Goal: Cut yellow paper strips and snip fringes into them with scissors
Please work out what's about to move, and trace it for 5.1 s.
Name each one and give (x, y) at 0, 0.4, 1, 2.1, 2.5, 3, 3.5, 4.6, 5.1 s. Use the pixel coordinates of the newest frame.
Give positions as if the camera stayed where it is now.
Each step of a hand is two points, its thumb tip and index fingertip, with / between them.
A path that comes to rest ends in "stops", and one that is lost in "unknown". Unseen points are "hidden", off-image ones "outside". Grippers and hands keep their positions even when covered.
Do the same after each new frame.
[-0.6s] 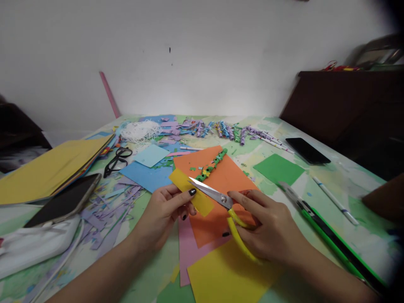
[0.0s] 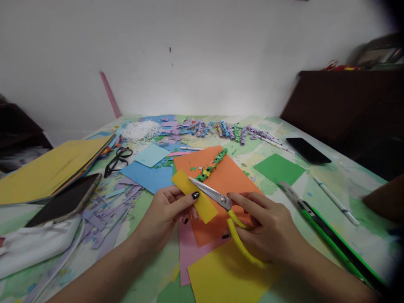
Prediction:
scissors with yellow and red handles: (226, 203) (228, 201) (239, 192) (232, 213) (232, 215) (228, 219) (228, 218) stops
yellow paper strip: (194, 195) (196, 197) (190, 180) (178, 181) (178, 181) (178, 181) (178, 182) (183, 185) (184, 185)
left hand: (200, 195)/(199, 202) (201, 197)/(202, 201) (175, 188)/(195, 172) (186, 179)/(187, 176) (186, 179)/(189, 176) (186, 179)/(188, 174) (186, 179)/(188, 175) (190, 182)/(192, 175) (191, 183)/(192, 174)
right hand: (237, 215)/(227, 196) (238, 212)/(229, 196) (233, 214)/(231, 196) (230, 244)/(226, 225) (234, 253)/(223, 225) (228, 257)/(225, 237) (227, 261)/(220, 235) (222, 252)/(224, 246) (221, 243)/(225, 250)

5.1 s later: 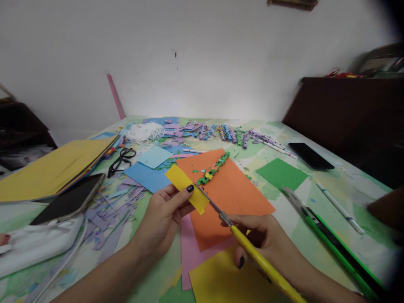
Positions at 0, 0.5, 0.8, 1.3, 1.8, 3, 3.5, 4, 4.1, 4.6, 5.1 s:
yellow paper strip: (187, 188) (190, 190) (191, 191) (193, 193) (195, 195) (197, 197) (196, 200) (197, 201) (197, 201) (198, 202) (200, 206)
left hand: (195, 185)/(196, 177) (198, 187)/(199, 177) (197, 188)/(200, 180) (200, 191)/(204, 182) (202, 194)/(206, 185) (194, 188)/(204, 191) (194, 186)/(200, 183) (196, 186)/(201, 182) (197, 187)/(201, 184) (199, 190)/(204, 186) (200, 192)/(205, 188)
right hand: (225, 248)/(228, 254) (224, 252)/(223, 248) (223, 250)/(227, 253) (224, 253)/(229, 253) (226, 251)/(232, 251) (222, 252)/(223, 251) (222, 254)/(221, 251) (220, 255)/(221, 254) (220, 258)/(220, 252) (219, 255)/(217, 249) (220, 257)/(211, 237)

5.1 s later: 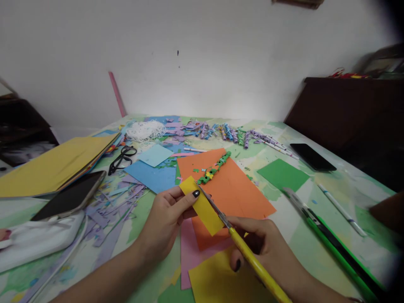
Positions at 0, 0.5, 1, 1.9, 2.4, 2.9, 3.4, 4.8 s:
yellow paper strip: (201, 205) (203, 208) (204, 210) (205, 213) (204, 213) (205, 213) (206, 215) (200, 186)
left hand: (201, 191)/(206, 187) (203, 194)/(207, 192) (204, 196)/(209, 193) (206, 198)/(212, 194) (208, 198)/(212, 193) (208, 199)/(212, 194) (208, 199)/(213, 199) (198, 189)/(192, 176)
right hand: (221, 257)/(212, 237) (222, 256)/(213, 243) (222, 255)/(214, 243) (220, 256)/(210, 236) (218, 257)/(209, 234) (219, 256)/(210, 233) (223, 248)/(217, 231) unknown

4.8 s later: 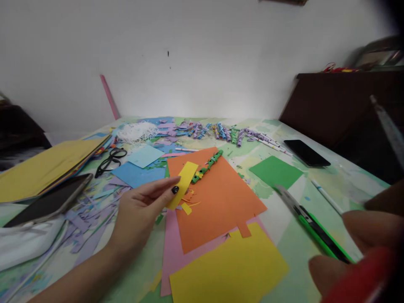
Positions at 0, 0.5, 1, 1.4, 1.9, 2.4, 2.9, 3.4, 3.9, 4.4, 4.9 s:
scissors with yellow and red handles: hidden hidden (249, 212) (219, 213) (213, 220) (213, 221) (222, 215) (221, 218) (227, 223) (230, 217) (226, 225)
yellow paper strip: (182, 185) (182, 183) (176, 181) (169, 180) (170, 185) (174, 187) (163, 199) (168, 208) (167, 204) (167, 206) (170, 214)
left hand: (178, 188)/(175, 175) (180, 187)/(176, 183) (178, 186)/(175, 182) (175, 189)/(173, 187) (177, 192)/(178, 192) (179, 195)/(179, 196) (170, 203)/(169, 197) (182, 193)/(182, 202) (180, 196)/(177, 199) (184, 194)/(185, 198) (187, 196)/(192, 203)

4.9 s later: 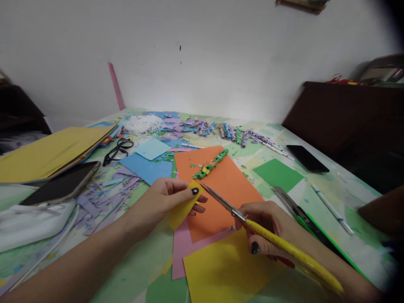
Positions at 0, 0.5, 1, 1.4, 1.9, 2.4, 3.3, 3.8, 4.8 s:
yellow paper strip: (185, 205) (179, 214) stops
left hand: (202, 189)/(205, 196) (200, 193)/(202, 202) (201, 195)/(204, 205) (202, 195)/(204, 205) (201, 195)/(204, 204) (200, 196)/(202, 206) (200, 195)/(202, 206) (200, 196)/(201, 206) (200, 194)/(203, 202)
right hand: (244, 251)/(240, 235) (240, 260)/(238, 240) (241, 265)/(235, 237) (238, 258)/(236, 238) (235, 259)/(238, 241) (232, 254)/(236, 243) (233, 255)/(241, 248) (230, 256)/(241, 248) (239, 261)/(236, 240)

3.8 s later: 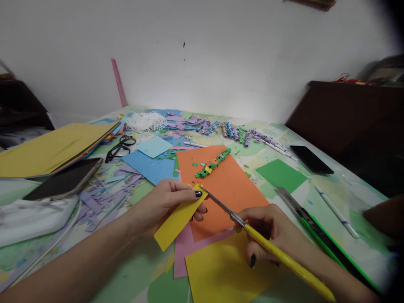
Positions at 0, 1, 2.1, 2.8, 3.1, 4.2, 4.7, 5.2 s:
right hand: (234, 257)/(244, 248) (244, 263)/(239, 240) (239, 256)/(239, 241) (245, 257)/(242, 245) (238, 262)/(245, 247) (235, 260)/(239, 243) (235, 264)/(246, 247) (235, 263)/(247, 249)

